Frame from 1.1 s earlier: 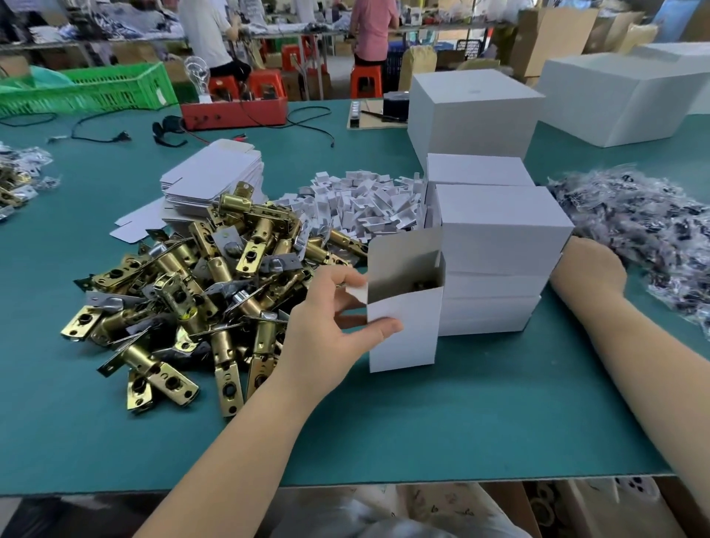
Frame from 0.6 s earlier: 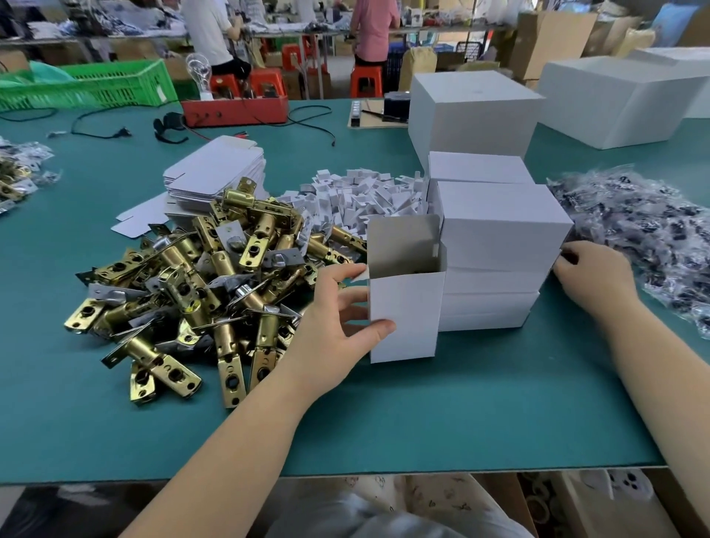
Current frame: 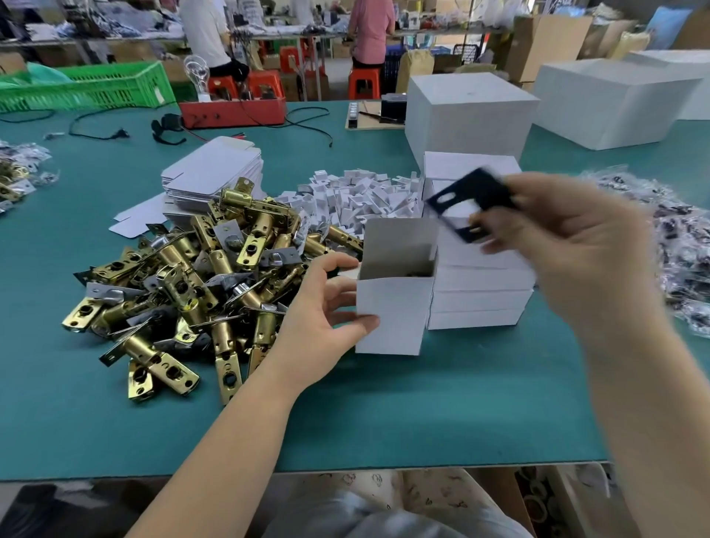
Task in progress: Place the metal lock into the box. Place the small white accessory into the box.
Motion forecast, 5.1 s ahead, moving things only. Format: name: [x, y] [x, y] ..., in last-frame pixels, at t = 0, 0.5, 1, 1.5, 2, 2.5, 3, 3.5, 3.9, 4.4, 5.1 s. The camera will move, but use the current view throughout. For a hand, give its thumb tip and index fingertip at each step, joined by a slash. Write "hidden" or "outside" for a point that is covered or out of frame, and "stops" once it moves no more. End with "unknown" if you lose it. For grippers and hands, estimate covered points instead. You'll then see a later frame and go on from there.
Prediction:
small white cardboard box: [395, 303] [390, 303] [385, 305] [421, 315] [422, 318] [446, 321] [451, 325] [452, 334] [450, 336] [441, 345] [418, 323]
black strike plate: [473, 204] [392, 262] hidden hidden hidden hidden hidden hidden hidden hidden hidden
small clear bag of screws: hidden hidden hidden hidden hidden hidden [632, 245] [450, 272] [431, 295] hidden hidden
left hand: [375, 318]/[362, 267] [375, 311]/[358, 261] [374, 309]/[360, 260] [400, 327]/[379, 275] [417, 324]/[395, 290] [432, 320]/[410, 292] [438, 328]/[423, 296] [446, 328]/[437, 268] [441, 326]/[438, 272] [433, 331]/[422, 268] [406, 317]/[401, 280]
right hand: [483, 206]/[470, 177] [413, 250]/[390, 246] [390, 279]/[387, 271] [466, 300]/[469, 261] [458, 340]/[481, 286] [593, 263]/[592, 251] [612, 235]/[612, 233] [473, 277]/[441, 248] [456, 286]/[429, 280] [414, 300]/[419, 323] [461, 318]/[458, 276]

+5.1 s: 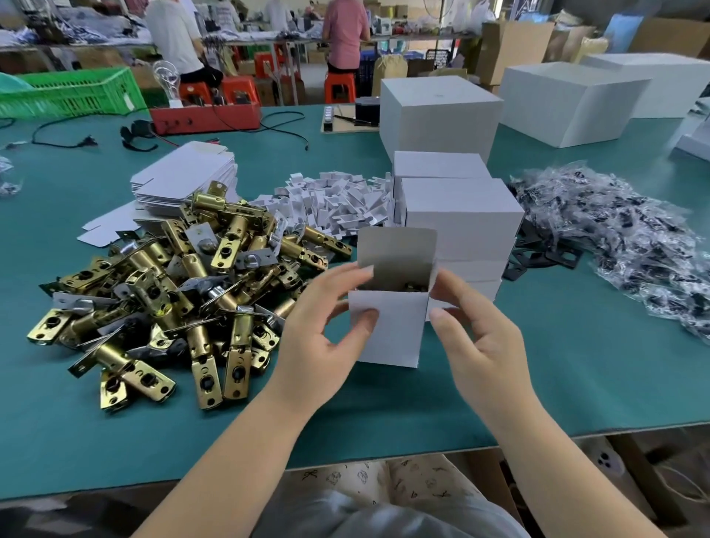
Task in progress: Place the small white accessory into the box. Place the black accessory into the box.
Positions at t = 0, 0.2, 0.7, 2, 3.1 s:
left hand: [380, 310]/[373, 274] [365, 293]/[375, 279] [379, 291]/[347, 234] [368, 271]/[379, 252] [372, 289]/[376, 269]
right hand: [431, 308]/[426, 267] [430, 297]/[418, 267] [403, 277]/[439, 213] [405, 275]/[389, 254] [396, 295]/[387, 272]

